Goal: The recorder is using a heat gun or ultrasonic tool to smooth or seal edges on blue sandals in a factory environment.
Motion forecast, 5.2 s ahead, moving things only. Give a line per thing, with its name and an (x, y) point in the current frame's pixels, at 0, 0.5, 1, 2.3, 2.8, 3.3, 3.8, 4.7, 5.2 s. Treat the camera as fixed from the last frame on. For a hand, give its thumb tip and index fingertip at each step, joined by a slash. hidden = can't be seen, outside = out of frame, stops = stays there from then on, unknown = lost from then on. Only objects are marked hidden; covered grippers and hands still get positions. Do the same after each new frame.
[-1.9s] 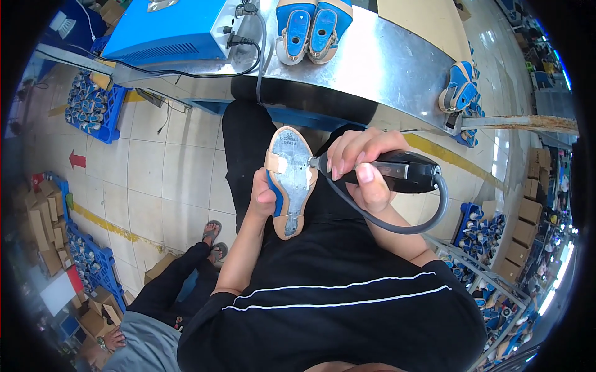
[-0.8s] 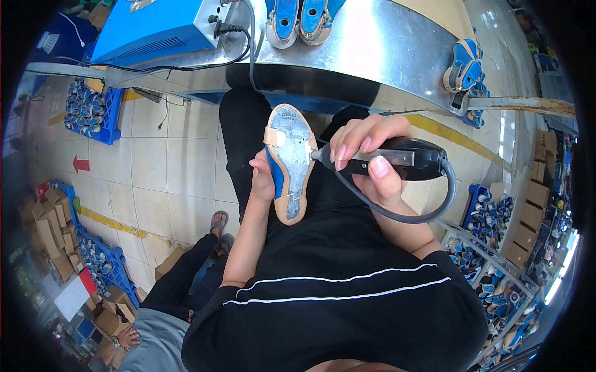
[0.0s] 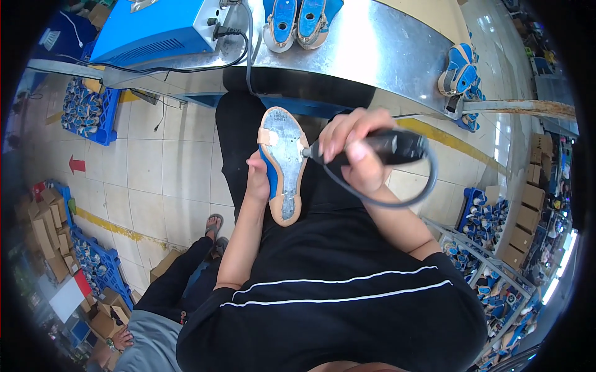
black corded handheld tool: (377, 149) (367, 218) (343, 211) (345, 202) (367, 202) (353, 195) (355, 188) (345, 192) (377, 154)
left hand: (247, 162)/(286, 137) (242, 145)/(283, 132) (251, 142)/(289, 144) (251, 137)/(288, 146) (240, 136)/(280, 125) stops
right hand: (355, 142)/(356, 132) (356, 248)/(350, 223) (327, 231)/(324, 208) (321, 213)/(325, 194) (350, 221)/(351, 196) (332, 213)/(327, 191) (339, 204)/(336, 182) (312, 204)/(317, 189) (396, 153)/(383, 138)

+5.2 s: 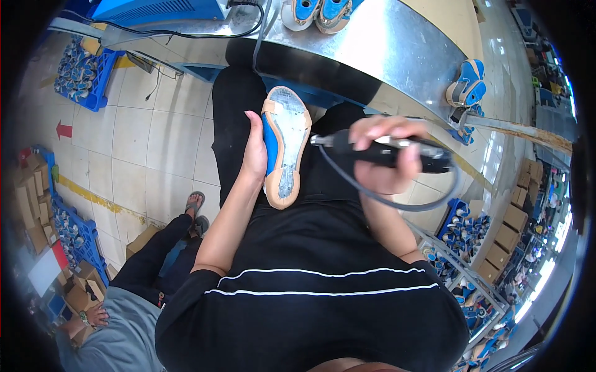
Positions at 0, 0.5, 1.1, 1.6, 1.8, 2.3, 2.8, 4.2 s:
black corded handheld tool: (391, 151) (443, 171) (457, 186) (465, 191) (455, 202) (446, 158) (443, 164) (448, 183)
beige sandal on blue last: (284, 146) (295, 117) (389, 93) (434, 93) (436, 91) (430, 55) (422, 29) (379, 16)
beige sandal on blue last: (467, 85) (467, 85) (467, 85) (467, 85) (467, 85) (467, 85) (467, 85) (453, 85)
left hand: (245, 111)/(288, 108) (232, 75)/(327, 88) (372, 42)/(412, 61) (426, 51)/(449, 70) (428, 40)/(457, 71) (460, 31)/(436, 26) (425, 44)/(425, 31) (461, 86)/(444, 64)
right hand: (412, 153)/(399, 136) (472, 182)/(461, 166) (471, 193)/(462, 178) (455, 197)/(451, 177) (436, 205)/(443, 181) (431, 149)/(444, 149) (432, 152)/(435, 152) (447, 180)/(443, 171)

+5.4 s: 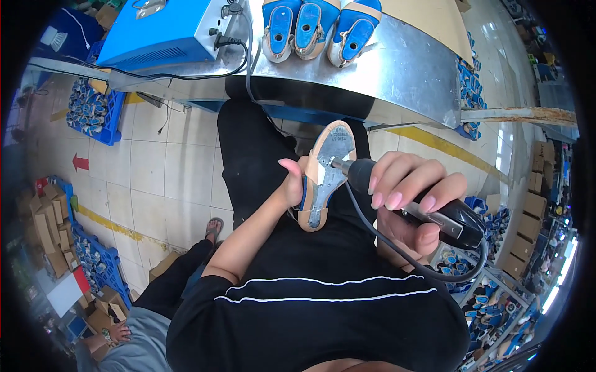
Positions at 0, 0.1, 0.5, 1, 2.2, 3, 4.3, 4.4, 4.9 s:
black corded handheld tool: (419, 202) (417, 202) (416, 197) (413, 193) (413, 198) (395, 209) (430, 181) (428, 182) (434, 173)
left hand: (277, 162)/(338, 156) (278, 162)/(339, 159) (288, 161)/(344, 167) (293, 162)/(345, 171) (287, 173)/(341, 162) (287, 163)/(339, 163) (271, 156)/(326, 142) (273, 158)/(325, 139) (267, 162)/(321, 141)
right hand: (421, 245)/(431, 206) (412, 242)/(424, 206) (400, 226)/(416, 194) (406, 229)/(410, 188) (408, 223)/(414, 188) (388, 241)/(389, 204) (438, 190)/(435, 168) (435, 192)/(432, 169) (429, 181)/(436, 158)

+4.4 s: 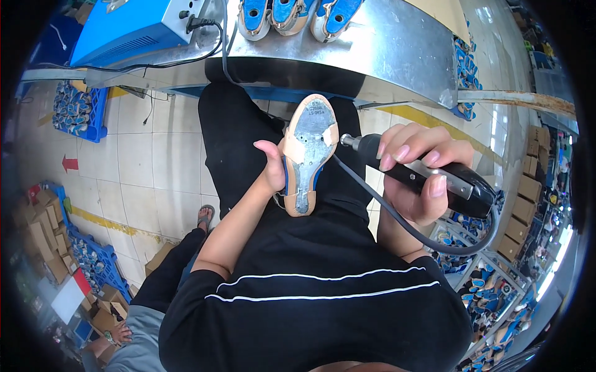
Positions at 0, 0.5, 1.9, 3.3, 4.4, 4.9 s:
black corded handheld tool: (428, 174) (437, 164) (444, 169) (456, 157) (426, 145) (363, 219)
left hand: (253, 144)/(311, 120) (247, 149)/(307, 122) (242, 143)/(305, 125) (245, 138)/(312, 125) (254, 127)/(319, 124) (255, 117)/(311, 113)
right hand: (437, 187)/(433, 158) (431, 174)/(439, 146) (462, 186)/(452, 153) (486, 163)/(476, 143) (455, 150)/(441, 130) (352, 254)/(348, 220)

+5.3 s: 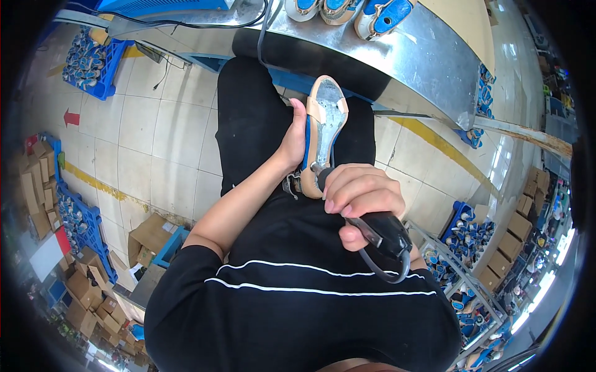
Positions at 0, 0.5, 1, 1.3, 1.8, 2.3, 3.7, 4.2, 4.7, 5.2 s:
black corded handheld tool: (372, 221) (371, 216) (407, 198) (389, 199) (382, 199) (433, 194) (470, 188) (459, 200) (463, 109) (474, 119)
beige sandal on blue last: (323, 136) (314, 135) (311, 134) (313, 135) (311, 137) (305, 136) (347, 114) (427, 32) (428, 38) (428, 38)
left hand: (291, 97)/(337, 104) (280, 95)/(333, 106) (272, 95)/(331, 108) (273, 94)/(331, 107) (278, 94)/(331, 110) (271, 93)/(327, 109) (363, 118)/(348, 71) (430, 41)/(429, 21) (426, 5)/outside outside
right hand: (338, 241)/(350, 212) (339, 217)/(356, 197) (397, 218)/(403, 190) (365, 215)/(370, 189) (349, 204)/(361, 190) (448, 228)/(445, 197) (492, 198)/(485, 185) (481, 206)/(474, 195) (497, 110)/(482, 98) (501, 125)/(486, 111)

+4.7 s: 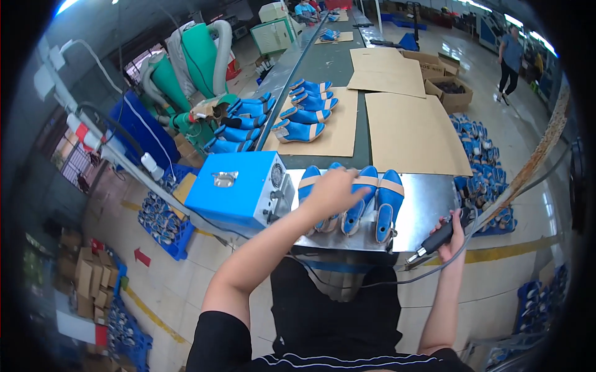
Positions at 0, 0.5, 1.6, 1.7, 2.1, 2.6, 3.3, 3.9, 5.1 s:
black corded handheld tool: (440, 236) (450, 237) (444, 265) (447, 266) (459, 273) (446, 293) (441, 242) (447, 250) (442, 239)
pair of sandals on blue lasts: (303, 124) (303, 124) (310, 122) (318, 117) (440, 167) (445, 199) stops
pair of sandals on blue lasts: (315, 100) (315, 100) (315, 100) (315, 100) (315, 100) (315, 100) (314, 109) (405, 124) (426, 152)
left hand: (366, 193)/(353, 178) (278, 141)/(280, 123) (294, 131)/(294, 120) (302, 126)/(300, 116) (421, 175)/(416, 164) (421, 177)/(425, 163) (300, 114)/(302, 105) (393, 134)/(388, 127) (298, 99)/(293, 94)
right hand: (466, 212)/(452, 213) (476, 219)/(460, 220) (488, 272)/(471, 263) (489, 272)/(471, 262) (498, 280)/(483, 270) (484, 303)/(473, 290) (482, 243)/(466, 238) (490, 256)/(474, 250) (484, 238)/(469, 233)

